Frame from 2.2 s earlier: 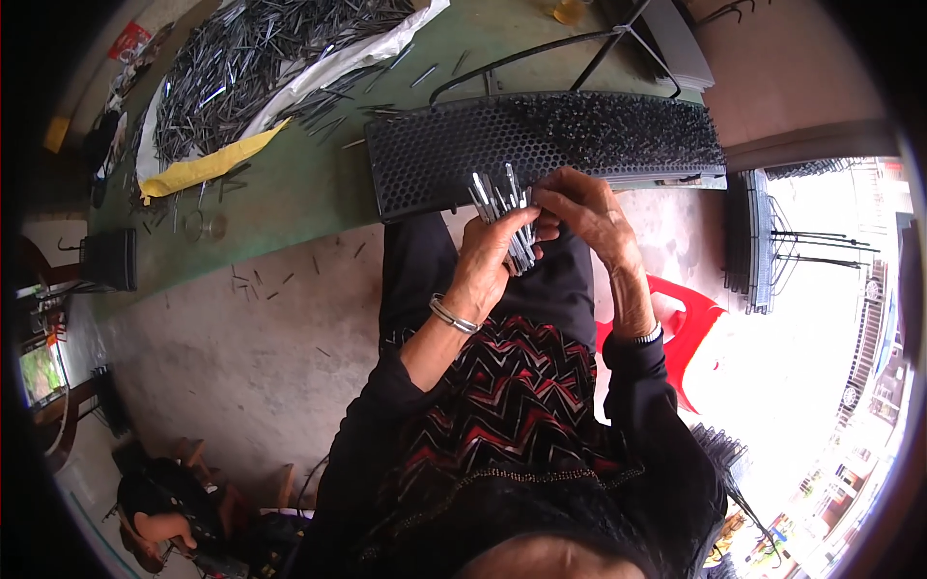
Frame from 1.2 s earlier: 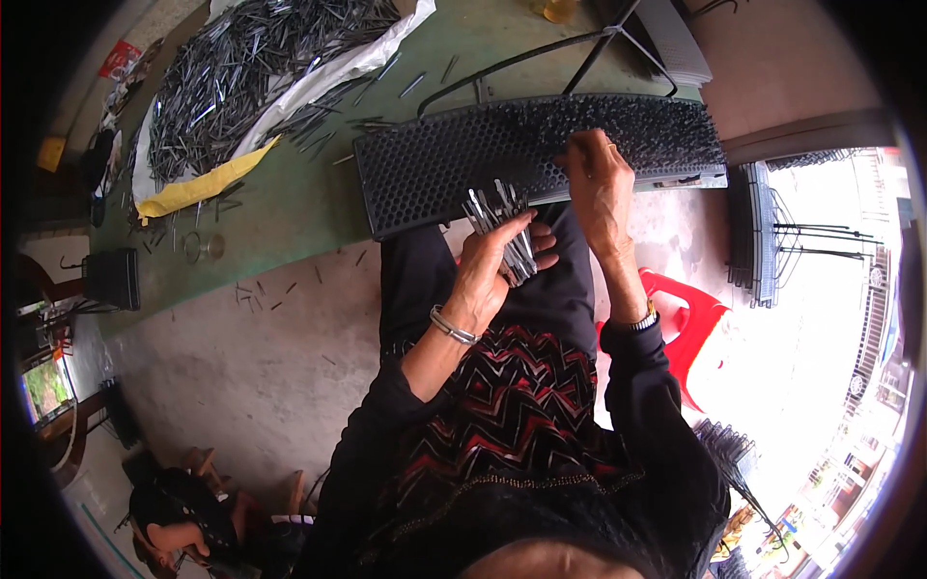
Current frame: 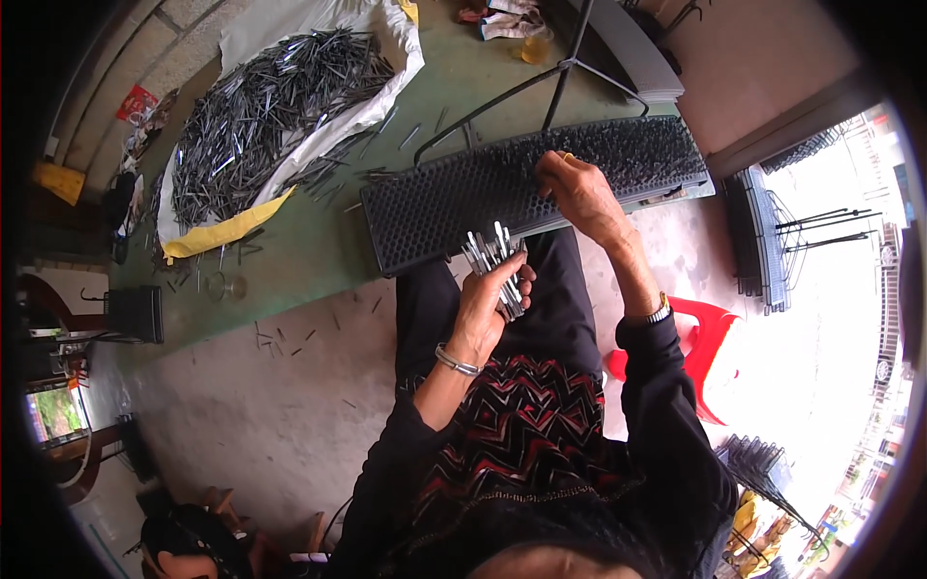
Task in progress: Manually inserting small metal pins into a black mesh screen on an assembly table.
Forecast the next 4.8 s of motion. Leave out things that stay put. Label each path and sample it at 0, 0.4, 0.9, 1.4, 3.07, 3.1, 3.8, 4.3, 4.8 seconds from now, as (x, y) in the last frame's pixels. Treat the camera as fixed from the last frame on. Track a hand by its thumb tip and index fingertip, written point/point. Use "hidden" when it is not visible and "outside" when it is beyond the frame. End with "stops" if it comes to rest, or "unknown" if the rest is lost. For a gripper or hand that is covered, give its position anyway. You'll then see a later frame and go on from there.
left hand: (520, 255)/(523, 258) (524, 262)/(526, 264) (525, 261)/(527, 263) (522, 259)/(523, 263) (525, 258)/(529, 259) (525, 258)/(529, 259) (528, 247)/(531, 252) (529, 245)/(530, 254) (544, 258)/(546, 267)
right hand: (549, 178)/(547, 174) (545, 174)/(545, 171) (542, 173)/(541, 168) (550, 180)/(541, 169) (544, 191)/(546, 176) (544, 196)/(547, 181) (572, 186)/(573, 180) (559, 195)/(558, 184) (548, 235)/(545, 226)

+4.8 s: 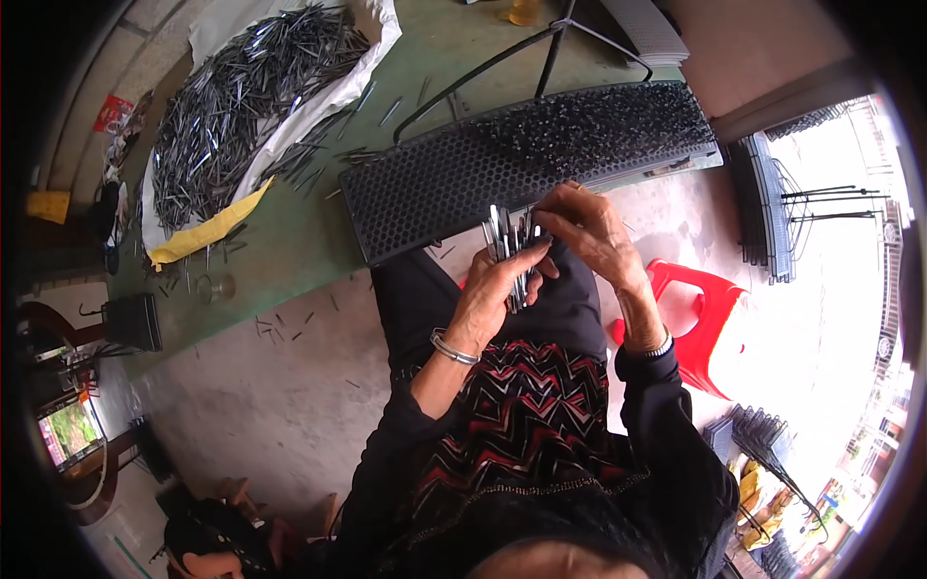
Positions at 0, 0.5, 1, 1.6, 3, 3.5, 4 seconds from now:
bundle of metal pins: (510, 252) (515, 249) (509, 255) (507, 261) (498, 254) (480, 246) (497, 253)
single metal pin: hidden hidden hidden hidden (538, 232) (528, 253) hidden
left hand: (542, 241)/(544, 249) (546, 237)/(547, 243) (539, 246)/(542, 253) (535, 255)/(538, 262) (514, 235)/(523, 241) (496, 218)/(510, 226) (523, 238)/(525, 243)
right hand: (546, 215)/(542, 204) (575, 164)/(576, 160) (537, 215)/(537, 207) (537, 221)/(538, 219) (559, 201)/(554, 212) (545, 219)/(542, 230) (604, 180)/(607, 179)

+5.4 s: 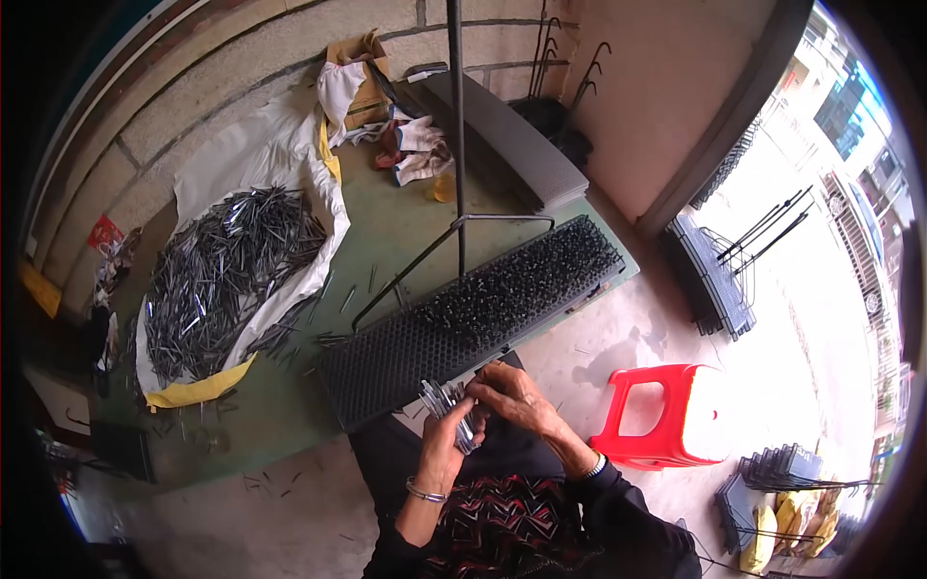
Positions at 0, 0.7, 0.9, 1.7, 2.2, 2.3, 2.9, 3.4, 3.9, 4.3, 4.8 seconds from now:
bundle of metal pins: (452, 414) (440, 412) (442, 406) (431, 404) stops
left hand: (467, 398)/(471, 401) (450, 392)/(456, 390) (448, 385)/(458, 382) (440, 384)/(450, 383) (442, 385)/(447, 384) (441, 385)/(446, 385) (436, 380)/(444, 380) (435, 379)/(444, 378) (437, 378)/(446, 381) stops
right hand: (473, 388)/(475, 391) (487, 361)/(487, 360) (484, 325)/(485, 323) (420, 306)/(423, 300) (441, 371)/(440, 363) (446, 348)/(446, 343) (429, 312)/(430, 303) (457, 342)/(457, 341) (436, 310)/(434, 305) (443, 367)/(442, 363) (449, 302)/(452, 299)

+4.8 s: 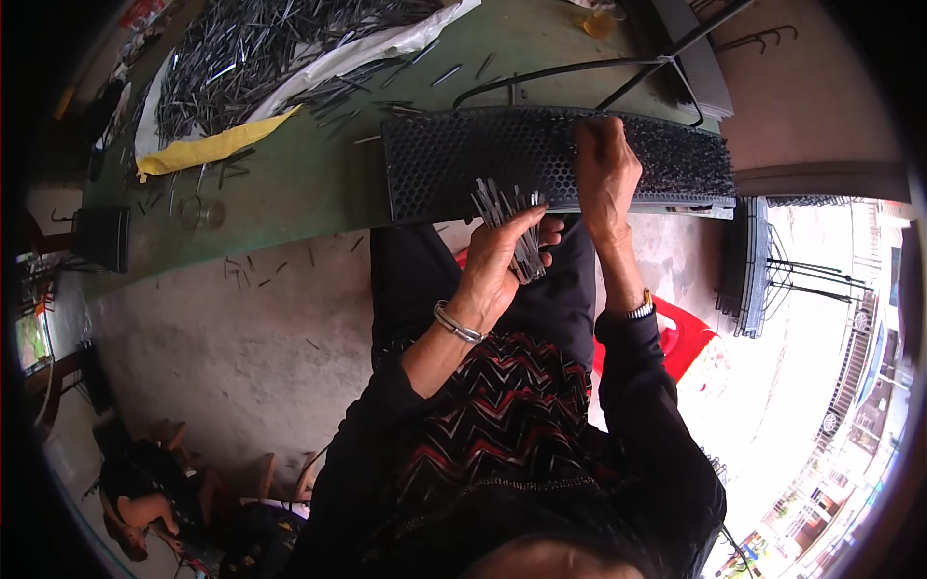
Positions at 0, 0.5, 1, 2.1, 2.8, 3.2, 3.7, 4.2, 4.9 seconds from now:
left hand: (537, 208)/(543, 209) (533, 210)/(539, 207) (532, 204)/(538, 205) (548, 211)/(550, 209) (546, 217)/(547, 216) (548, 222)/(551, 219) (536, 212)/(548, 215) (541, 214)/(541, 220) (551, 224)/(554, 223)
right hand: (584, 128)/(589, 127) (555, 180)/(551, 172) (583, 168)/(584, 163) (559, 202)/(557, 204) (559, 204)/(557, 203) (561, 206)/(560, 205) (601, 147)/(601, 145) (581, 148)/(583, 143) (558, 217)/(557, 214)

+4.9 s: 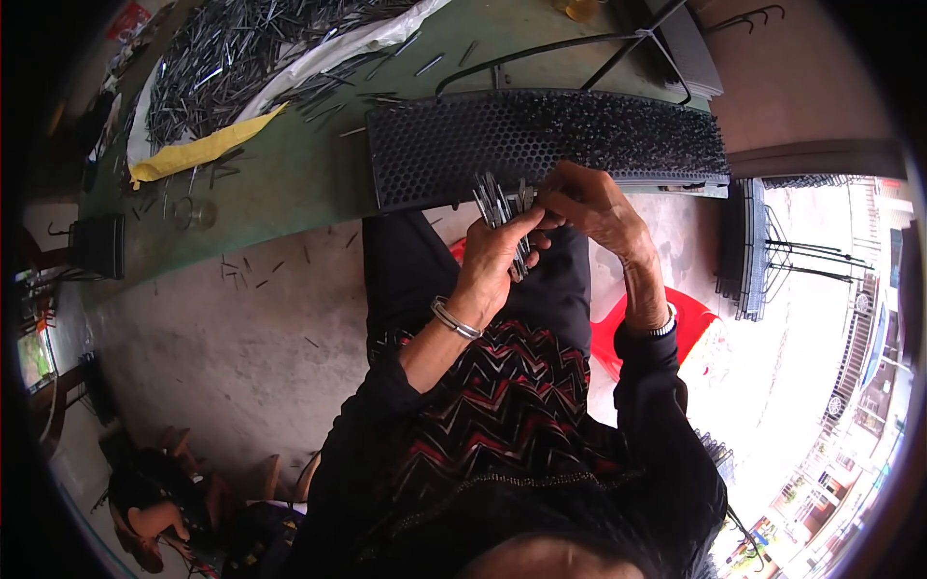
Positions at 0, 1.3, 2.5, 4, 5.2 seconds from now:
right hand: (547, 198)/(546, 196) (571, 150)/(573, 137) (556, 199)/(555, 202) (605, 165)/(608, 162) (597, 154)/(599, 149)

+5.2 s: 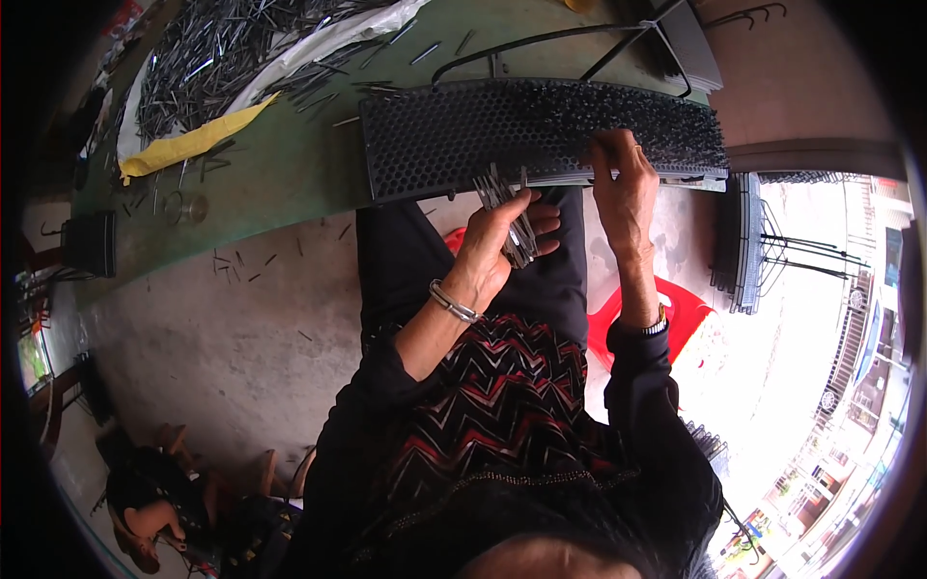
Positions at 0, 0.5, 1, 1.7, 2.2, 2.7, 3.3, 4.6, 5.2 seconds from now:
bundle of metal pins: (507, 216) (504, 217) (505, 218) (505, 218) (489, 206) (494, 209) (487, 205) (486, 209) (483, 201)
left hand: (524, 190)/(537, 194) (525, 189)/(535, 200) (531, 192)/(541, 205) (538, 199)/(546, 209) (521, 184)/(534, 196) (511, 178)/(528, 183) (508, 181)/(525, 188) (510, 180)/(522, 187) (512, 184)/(518, 185)
right hand: (596, 145)/(598, 140) (591, 146)/(593, 144) (582, 151)/(582, 145) (551, 189)/(548, 186) (548, 164)/(545, 166) (539, 86)/(541, 81) (520, 87)/(525, 82) (556, 97)/(561, 94) (530, 129)/(532, 119)

